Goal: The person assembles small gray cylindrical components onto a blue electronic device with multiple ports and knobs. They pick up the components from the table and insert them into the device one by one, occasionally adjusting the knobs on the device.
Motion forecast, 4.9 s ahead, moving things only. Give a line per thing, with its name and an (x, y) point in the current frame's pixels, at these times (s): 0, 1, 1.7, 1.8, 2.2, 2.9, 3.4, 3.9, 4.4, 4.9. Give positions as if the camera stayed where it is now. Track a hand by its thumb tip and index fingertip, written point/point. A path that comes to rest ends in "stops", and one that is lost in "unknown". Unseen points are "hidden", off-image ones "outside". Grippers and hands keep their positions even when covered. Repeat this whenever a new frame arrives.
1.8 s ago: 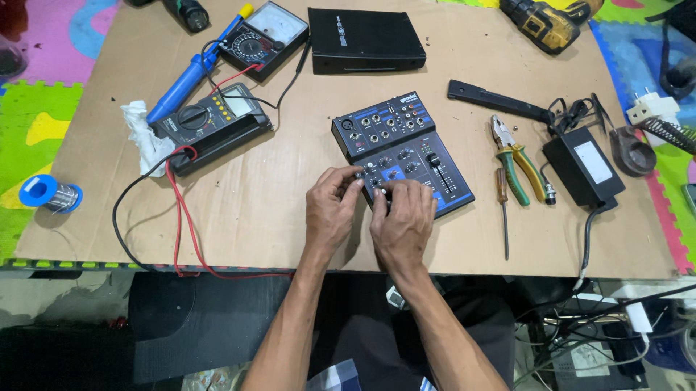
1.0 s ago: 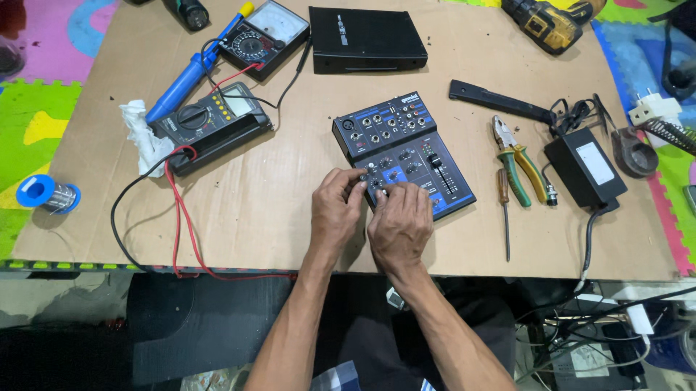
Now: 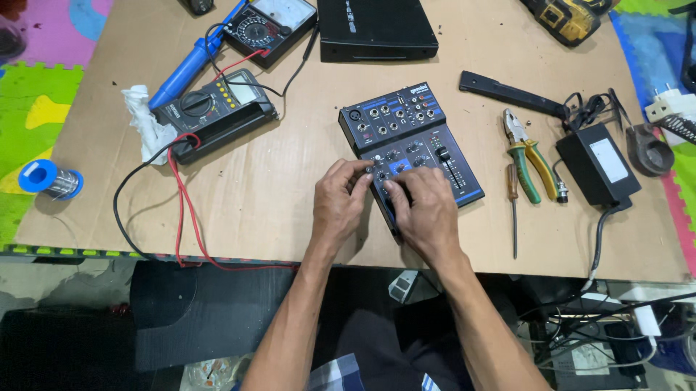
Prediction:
left hand: (368, 176)/(373, 163) (382, 190)/(387, 177) (375, 182)/(379, 173) (371, 179)/(375, 170) (373, 179)/(376, 170) (371, 179)/(372, 171) (370, 178)/(372, 172) (363, 185)/(365, 173) (376, 181)/(373, 176) (377, 181)/(373, 179)
right hand: (386, 181)/(391, 182) (425, 212)/(425, 201) (387, 186)/(399, 178) (385, 184)/(397, 182) (387, 182)/(396, 189) (381, 189)/(403, 183) (385, 186)/(394, 190) (382, 188)/(399, 178) (386, 186)/(401, 182) (380, 187)/(398, 195)

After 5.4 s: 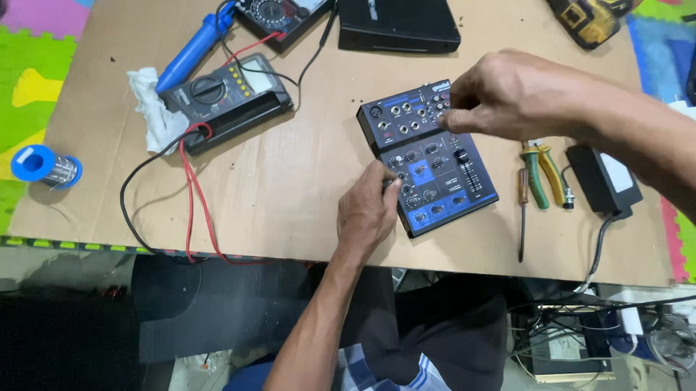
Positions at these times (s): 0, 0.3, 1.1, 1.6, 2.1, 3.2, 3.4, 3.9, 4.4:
small gray knob cap: hidden (427, 157) (413, 168) (404, 174) hidden (400, 172) stops
small gray knob cap: (388, 181) (382, 181) hidden hidden hidden hidden (385, 176) (425, 202) (418, 187)
left hand: (399, 183)/(390, 182) (393, 181)/(389, 177) (390, 177)/(393, 172) (388, 176)/(393, 171) (388, 176)/(391, 171) (390, 174)/(394, 167) (393, 178)/(389, 153) (426, 199)/(422, 170) (386, 169)/(383, 154)
right hand: (445, 123)/(456, 128) (432, 156)/(435, 161) (408, 170)/(420, 178) (417, 179)/(414, 171) (411, 168)/(412, 177) (408, 173)/(404, 171) (441, 167)/(433, 161) (419, 206)/(424, 194) (420, 188)/(420, 177)

